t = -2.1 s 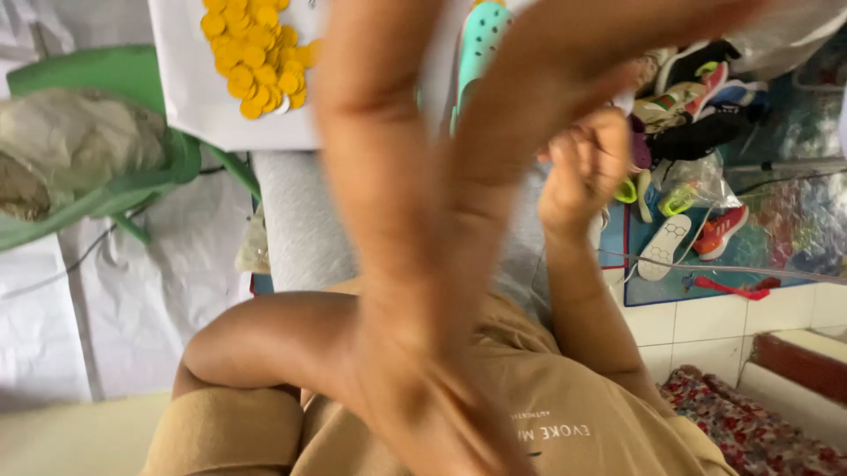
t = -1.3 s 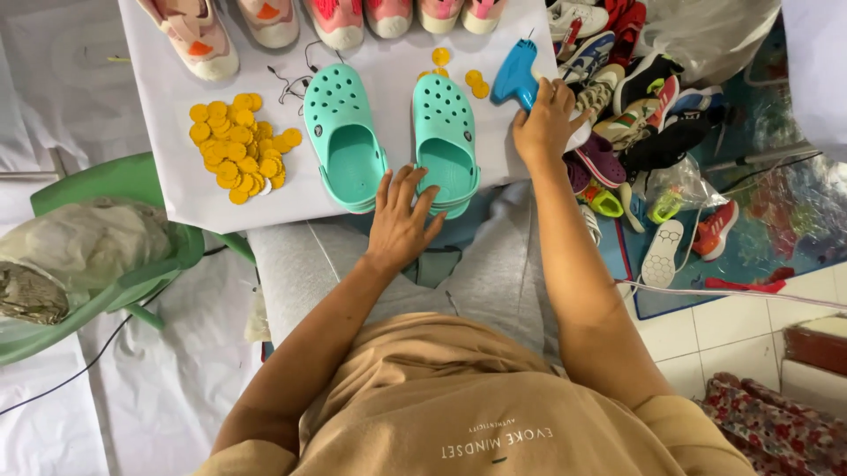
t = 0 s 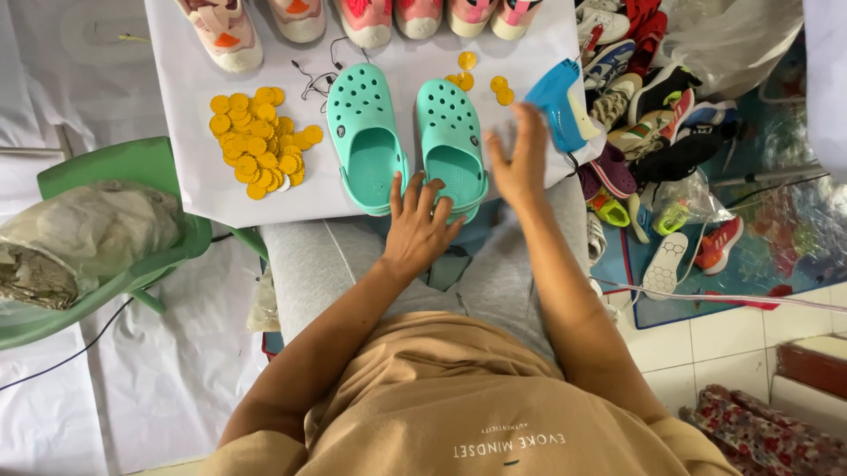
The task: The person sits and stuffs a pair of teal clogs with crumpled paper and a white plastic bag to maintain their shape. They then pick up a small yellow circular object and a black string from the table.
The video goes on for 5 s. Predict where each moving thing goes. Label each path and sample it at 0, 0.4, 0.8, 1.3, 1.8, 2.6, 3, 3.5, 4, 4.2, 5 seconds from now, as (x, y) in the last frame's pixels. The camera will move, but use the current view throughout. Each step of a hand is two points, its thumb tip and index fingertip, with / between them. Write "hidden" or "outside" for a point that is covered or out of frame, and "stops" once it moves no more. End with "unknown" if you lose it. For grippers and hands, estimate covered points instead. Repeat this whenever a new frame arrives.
teal clog (left foot): (365, 138) (356, 134) (370, 143) (383, 149) stops
black tag string: hidden hidden hidden hidden hidden hidden (305, 35) (358, 53) (417, 145) (417, 157) (429, 158)
bunch of black tag strings: (320, 79) (320, 79) (320, 79) (321, 80) (318, 100) (332, 75) (324, 80) (335, 84) (345, 88) (345, 88) (342, 101)
left hand: (460, 208)/(442, 208) (402, 199)/(389, 177) (418, 201)/(405, 194) (348, 120)/(356, 101) (313, 116)/(307, 100) (322, 53)/(328, 39) (299, 16)/outside (341, 39)/(344, 24) (365, 126)/(372, 117) (354, 135)/(357, 126) (345, 141)/(357, 131)
right hand: (487, 131)/(512, 103) (473, 165)/(458, 124) (478, 163)/(460, 124) (480, 170)/(459, 130) (479, 169)/(461, 132) (449, 169)/(450, 132) (445, 173)/(448, 134) (438, 158)/(446, 119) (462, 158)/(442, 172) (457, 167)/(443, 183) (455, 170)/(443, 176)

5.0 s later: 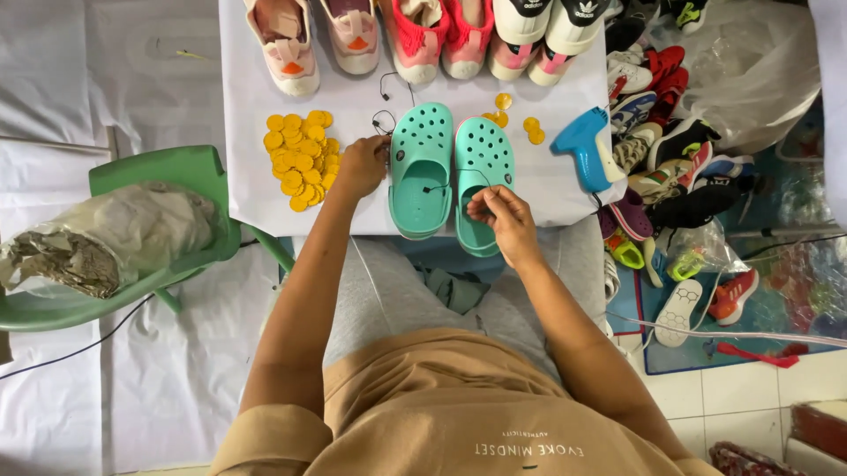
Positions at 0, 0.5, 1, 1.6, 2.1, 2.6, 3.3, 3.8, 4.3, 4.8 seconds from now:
bunch of black tag strings: (385, 116) (377, 120) (367, 113) (368, 110) (373, 108) (360, 113) (380, 127) (386, 54) (376, 74) (390, 92)
left hand: (383, 154)/(395, 145) (352, 131)/(364, 109) (357, 145)/(364, 121) (345, 68)/(342, 68) (387, 137)/(404, 105) (388, 132)/(391, 127) (364, 125)/(366, 118) (373, 40)/(379, 28) (364, 39)/(370, 31) (466, 157)/(480, 131)

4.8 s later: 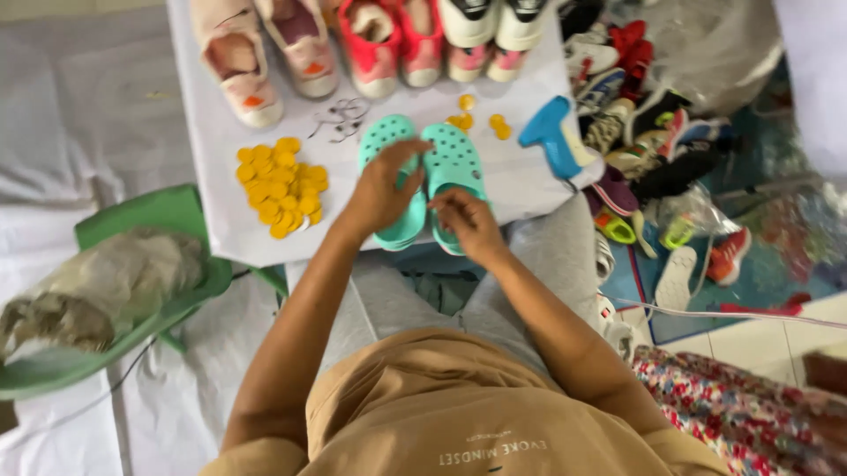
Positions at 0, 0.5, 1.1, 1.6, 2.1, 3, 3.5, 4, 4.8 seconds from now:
black tag string: (431, 202) (439, 215) (476, 200) (528, 181) (523, 184) (497, 179) (495, 181) (483, 190) (472, 202)
small yellow disc: (503, 131) (503, 131) (503, 131) (503, 131) (493, 137) (494, 174) (490, 182) (476, 189) hidden
left hand: (419, 171)/(429, 145) (427, 215)/(432, 221) (435, 224)/(443, 232) (484, 160)/(491, 154) (486, 138)/(487, 128) (488, 176)/(495, 164) (490, 186)/(503, 176) (479, 191)/(487, 184) (457, 199)/(462, 197)
right hand: (441, 208)/(433, 207) (456, 220)/(445, 218) (552, 156)/(540, 156) (544, 174)/(534, 169) (524, 185)/(514, 185) (502, 185)/(489, 196) (500, 186)/(491, 206) (491, 195)/(482, 209) (485, 204)/(482, 211)

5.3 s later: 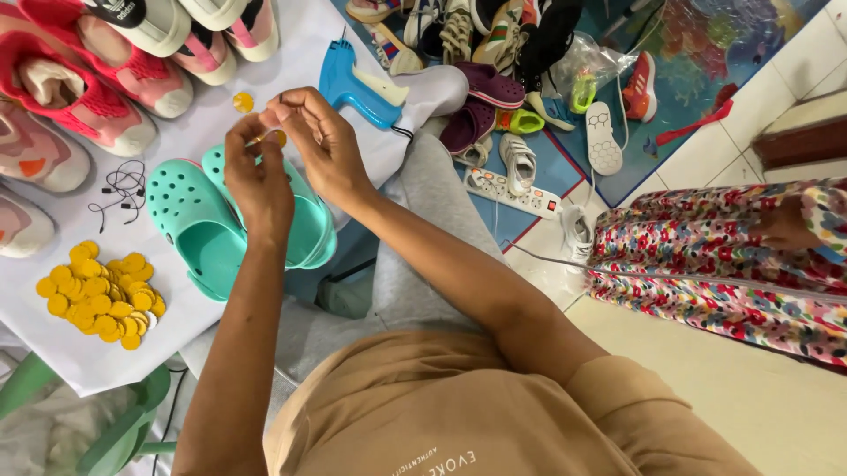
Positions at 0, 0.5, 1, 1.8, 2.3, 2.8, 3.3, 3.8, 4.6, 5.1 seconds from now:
black tag string: (269, 127) (294, 137) (283, 143) stops
crumpled paper wad: outside outside outside outside outside outside (287, 247) (290, 229) (258, 234) (282, 256)
left hand: (268, 135)/(259, 119) (245, 193)/(239, 176) (192, 293)/(217, 293) (69, 450)/(53, 447) outside (65, 452)/(31, 475) (240, 304)/(234, 309) (274, 281)/(262, 263) (281, 275)/(265, 262) (284, 273)/(244, 252)
right hand: (281, 111)/(266, 104) (313, 163)/(304, 132) (287, 188)/(283, 153) (214, 350)/(167, 333) (211, 373)/(164, 356) (205, 372)/(167, 331) (297, 246)/(277, 227) (304, 230)/(277, 224) (273, 267)/(255, 225) (271, 265)/(247, 227)

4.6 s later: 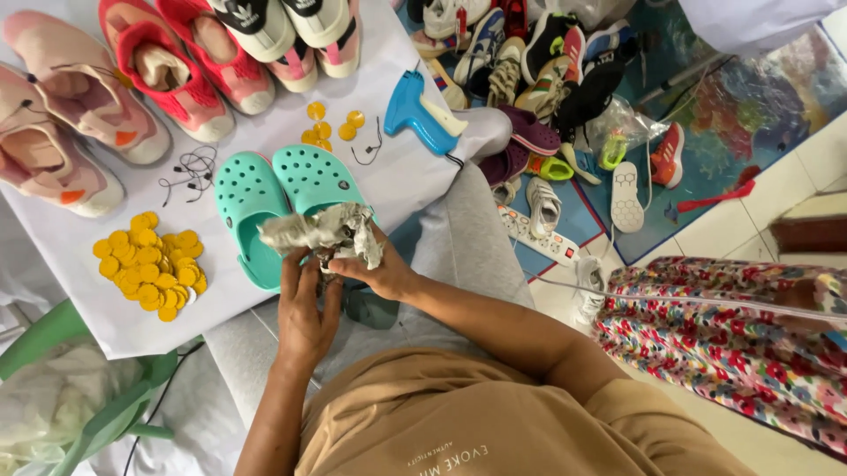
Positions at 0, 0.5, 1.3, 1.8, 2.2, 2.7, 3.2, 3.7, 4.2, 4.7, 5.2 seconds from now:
crumpled paper wad: (324, 234) (344, 258) (343, 248) (355, 228) (332, 244) (315, 239) (340, 236) (284, 288) (311, 287) (305, 266) (271, 263)
left hand: (339, 277)/(326, 261) (337, 275)/(305, 248) (351, 270)/(330, 228) (343, 253)/(341, 238) (318, 247)/(317, 211) (289, 242)/(297, 216) (346, 276)/(325, 239) (315, 307)/(319, 274) (330, 271)/(340, 275) (325, 241)/(335, 238) (295, 257)/(298, 240)
right hand: (336, 267)/(324, 225) (340, 265)/(323, 226) (348, 242)/(336, 225) (365, 224)/(351, 220) (335, 269)/(329, 211) (332, 266)/(327, 214) (374, 241)/(354, 236) (332, 276)/(311, 267) (319, 289)/(297, 254) (314, 278)/(296, 228) (314, 281)/(293, 233)

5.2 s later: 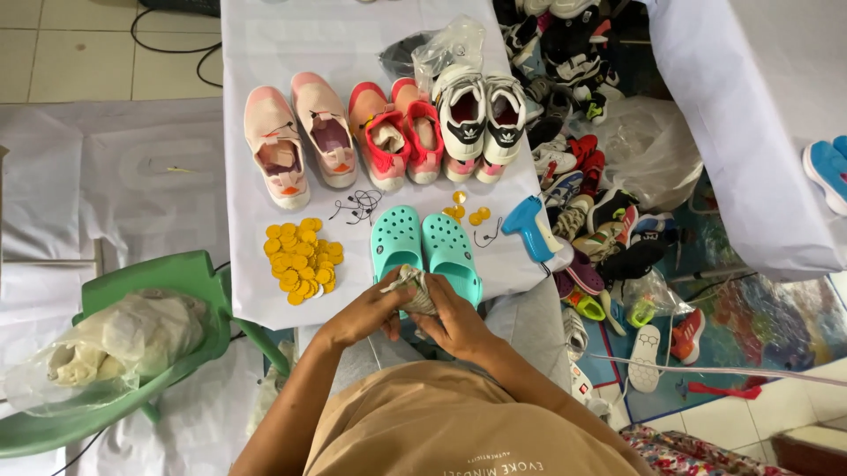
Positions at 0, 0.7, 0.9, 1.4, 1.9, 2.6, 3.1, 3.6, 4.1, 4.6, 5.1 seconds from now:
crumpled paper wad: (412, 290) (415, 308) (422, 305) (413, 282) (412, 298) (409, 317) (416, 317) (424, 321) (422, 300) (421, 285) (417, 281)
left hand: (410, 289)/(398, 274) (423, 293)/(425, 279) (432, 303)/(432, 277) (426, 283)/(412, 270) (405, 284)/(406, 288) (420, 291)/(418, 301) (441, 285)/(439, 313) (434, 288)/(451, 253) (415, 281)/(441, 263) (390, 267)/(406, 254) (411, 282)/(402, 256)
right hand: (416, 315)/(420, 272) (420, 299)/(413, 335) (432, 292)/(415, 324) (435, 278)/(423, 262) (436, 261)/(413, 278) (415, 285)/(399, 293) (425, 297)/(391, 288) (405, 346)/(380, 323) (396, 342)/(394, 334) (404, 309)/(405, 295) (393, 295)/(409, 316)

